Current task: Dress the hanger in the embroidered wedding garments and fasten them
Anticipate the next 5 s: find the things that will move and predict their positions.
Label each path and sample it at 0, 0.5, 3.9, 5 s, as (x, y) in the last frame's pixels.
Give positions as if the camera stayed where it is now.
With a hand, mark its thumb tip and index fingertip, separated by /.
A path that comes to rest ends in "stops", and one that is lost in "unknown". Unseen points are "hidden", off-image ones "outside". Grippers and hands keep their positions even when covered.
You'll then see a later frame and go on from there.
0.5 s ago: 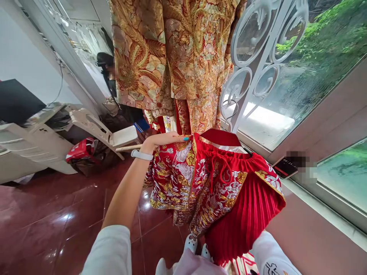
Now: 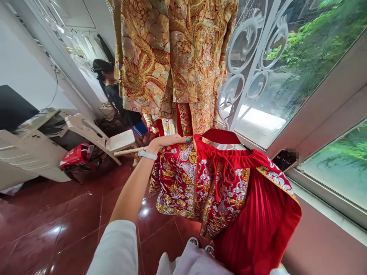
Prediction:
red embroidered jacket: (183, 177) (213, 174) (210, 160) (209, 166)
left hand: (189, 142)/(181, 148) (195, 145)/(188, 147) (229, 171)/(233, 166) (177, 151)/(176, 145)

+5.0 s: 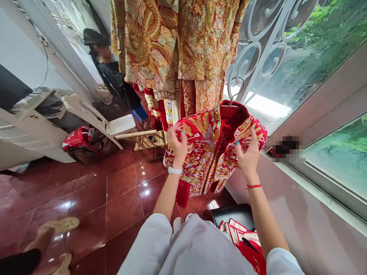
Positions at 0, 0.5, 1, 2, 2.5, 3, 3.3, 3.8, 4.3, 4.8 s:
left hand: (181, 131)/(180, 126) (172, 126)/(173, 127) (183, 171)/(183, 172) (205, 207)/(203, 198) unknown
right hand: (238, 143)/(253, 128) (261, 122)/(258, 122) (233, 173)/(234, 175) (208, 212)/(207, 203) (208, 213)/(209, 207) (207, 211)/(207, 203) (208, 208)/(209, 200) (207, 203)/(208, 198) (206, 200)/(207, 200) (204, 207)/(204, 207)

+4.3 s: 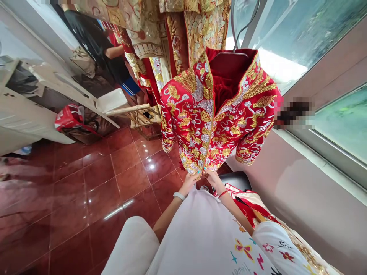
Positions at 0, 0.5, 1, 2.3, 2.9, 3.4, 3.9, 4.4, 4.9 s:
left hand: (200, 173)/(199, 171) (199, 171)/(199, 170) (199, 172)/(199, 172) (203, 173)/(200, 171) (202, 163)/(201, 160) (205, 154)/(205, 151) (209, 145)/(206, 143) (209, 142)/(208, 141) (209, 137)/(209, 138)
right hand: (203, 169)/(204, 169) (201, 174)/(201, 174) (202, 173)/(203, 175) (202, 166)/(209, 172) (206, 149)/(210, 154) (206, 151)/(212, 157) (209, 136)/(212, 144) (211, 136)/(214, 144) (225, 81)/(224, 96)

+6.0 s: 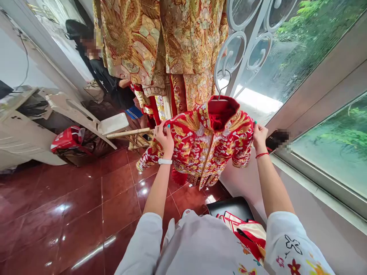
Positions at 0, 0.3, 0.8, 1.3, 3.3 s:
left hand: (165, 122)/(166, 120) (181, 152)/(181, 146) (180, 164)/(179, 154) (180, 153)/(178, 152) (194, 203)/(198, 202)
right hand: (256, 119)/(252, 126) (233, 153)/(232, 144) (229, 158)/(233, 153) (226, 154)/(232, 153) (234, 221)/(226, 213)

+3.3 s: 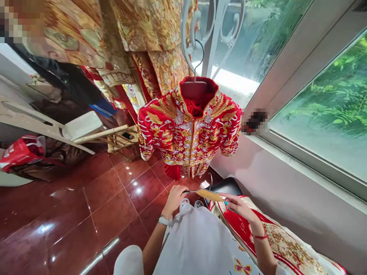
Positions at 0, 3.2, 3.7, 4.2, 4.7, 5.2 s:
wooden hanger with black arms: (210, 196) (191, 93) stops
cream skirt with red trim: (235, 222) (258, 212) (199, 223) (188, 235) (175, 220) (165, 204)
left hand: (186, 194)/(190, 192) (212, 179)/(211, 167) (183, 189)/(177, 170) unknown
right hand: (225, 202)/(218, 197) (287, 241)/(268, 236) outside outside (212, 267)/(210, 251) (193, 176)/(191, 174)

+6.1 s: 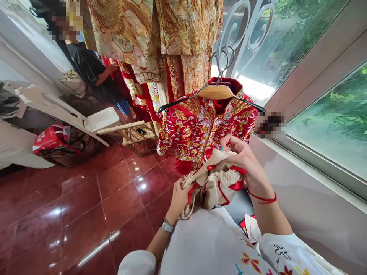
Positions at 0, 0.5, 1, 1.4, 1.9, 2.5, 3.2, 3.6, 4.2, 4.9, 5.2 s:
cream skirt with red trim: (215, 182) (220, 179) (218, 177) (222, 178) (223, 177) (216, 178) (195, 151) (198, 146) (202, 148) (195, 144) (194, 141)
left hand: (185, 191)/(193, 183) (187, 190)/(194, 181) (172, 192)/(174, 195) (179, 200)/(185, 194) (162, 217)/(164, 225) (182, 175)/(188, 170) (155, 126)/(165, 122) (154, 119)/(164, 116) (161, 122)/(170, 122) (148, 105)/(157, 105) (151, 86)/(159, 87)
right hand: (221, 163)/(226, 153) (241, 152)/(249, 145) (240, 150)/(249, 143) (239, 152)/(247, 144) (240, 151)/(248, 143) (236, 154)/(241, 145) (236, 116)/(244, 106) (236, 113)/(246, 105) (236, 111)/(247, 105) (241, 116)/(251, 104) (239, 115)/(250, 102)

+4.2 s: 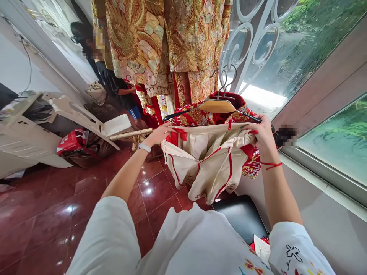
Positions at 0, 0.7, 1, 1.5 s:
cream skirt with red trim: (206, 160) (199, 157) (198, 155) (202, 162)
left hand: (167, 132)/(176, 132) (155, 118)/(164, 117) (158, 102)/(166, 102) (196, 118)/(189, 119)

